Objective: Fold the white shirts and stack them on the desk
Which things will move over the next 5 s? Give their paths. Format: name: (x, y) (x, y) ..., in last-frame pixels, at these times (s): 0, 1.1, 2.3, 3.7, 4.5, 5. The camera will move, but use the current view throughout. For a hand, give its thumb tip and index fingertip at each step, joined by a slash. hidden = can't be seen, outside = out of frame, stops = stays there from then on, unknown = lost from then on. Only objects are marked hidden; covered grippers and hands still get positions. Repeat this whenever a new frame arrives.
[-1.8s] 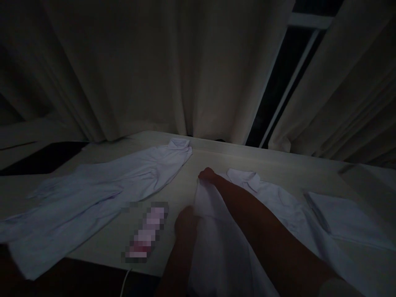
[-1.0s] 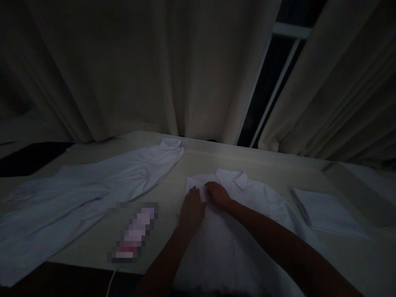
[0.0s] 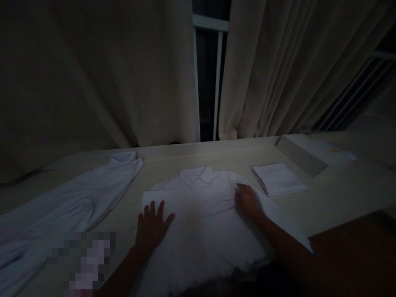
white collared button-up shirt: (207, 231) (211, 239) (219, 240) (235, 248) (231, 231) (220, 228)
left hand: (172, 215)/(162, 201) (210, 221)/(203, 204) (203, 224)/(198, 209) (285, 211)/(261, 192) (249, 177)/(238, 186) (177, 206)/(174, 199)
right hand: (237, 192)/(237, 185) (236, 211)/(234, 198) (237, 210)/(235, 197) (275, 189)/(263, 192) (254, 212)/(249, 208) (254, 214)/(249, 204)

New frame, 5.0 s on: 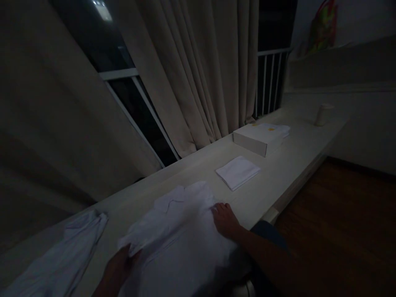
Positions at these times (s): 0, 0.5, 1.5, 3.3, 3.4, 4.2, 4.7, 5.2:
white collared button-up shirt: (189, 247) (185, 264) (183, 255) (180, 248) (182, 246) (191, 240) (193, 234) (193, 234)
left hand: (138, 250)/(137, 243) (144, 272)/(138, 253) (129, 255)/(129, 261) (144, 236)/(137, 237) (165, 216)/(161, 214) (203, 188)/(198, 188) (206, 182)/(203, 185) (207, 180)/(204, 182)

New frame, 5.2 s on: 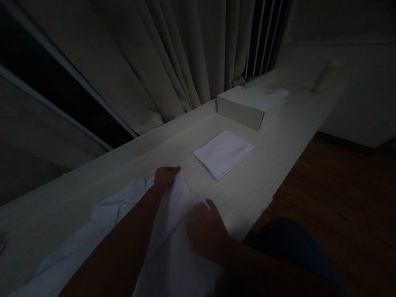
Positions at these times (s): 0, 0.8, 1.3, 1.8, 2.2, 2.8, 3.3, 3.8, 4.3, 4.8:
white collared button-up shirt: (155, 264) (144, 267) (141, 277) outside outside outside outside (147, 293) (150, 287) (152, 281)
left hand: (181, 168)/(176, 171) (189, 192)/(190, 181) (186, 190)/(181, 176) outside/(82, 283) (59, 287)/(59, 289) outside/(102, 269) outside outside outside/(43, 288) (73, 281)/(52, 268)
right hand: (190, 226)/(190, 222) (179, 231)/(185, 204) (179, 234)/(188, 206) (181, 237)/(190, 208) (179, 236)/(189, 208) (156, 259)/(157, 229) (126, 260)/(135, 225) (161, 209)/(177, 182) (164, 207)/(176, 181) (164, 205)/(172, 182)

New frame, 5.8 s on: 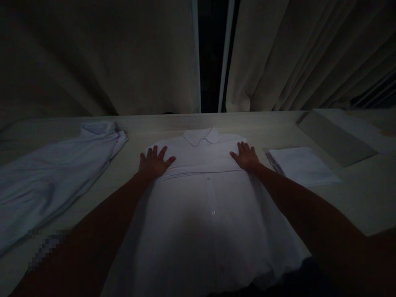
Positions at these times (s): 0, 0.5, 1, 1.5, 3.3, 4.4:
white collared button-up shirt: (209, 196) (210, 208) (212, 224) (214, 231) (209, 237) (233, 224)
left hand: (174, 159)/(164, 147) (189, 228)/(182, 203) (210, 287)/(209, 252) outside unknown
right hand: (231, 153)/(239, 144) (206, 223)/(207, 196) (216, 272)/(215, 231) (220, 277)/(221, 234) (305, 251)/(299, 225) outside

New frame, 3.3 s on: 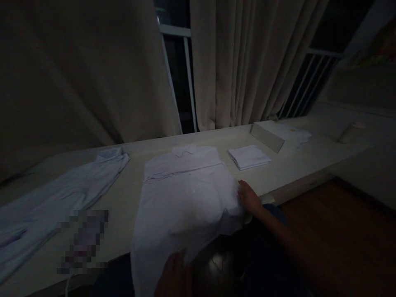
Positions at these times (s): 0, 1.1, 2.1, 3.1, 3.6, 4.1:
white collared button-up shirt: (189, 198) (200, 185) (200, 193) (196, 200) (193, 201) (193, 197)
right hand: (240, 192)/(239, 182) (248, 206)/(247, 210) (266, 222)/(265, 218) (268, 229)/(265, 222) (211, 216)/(208, 201) (256, 231)/(258, 221)

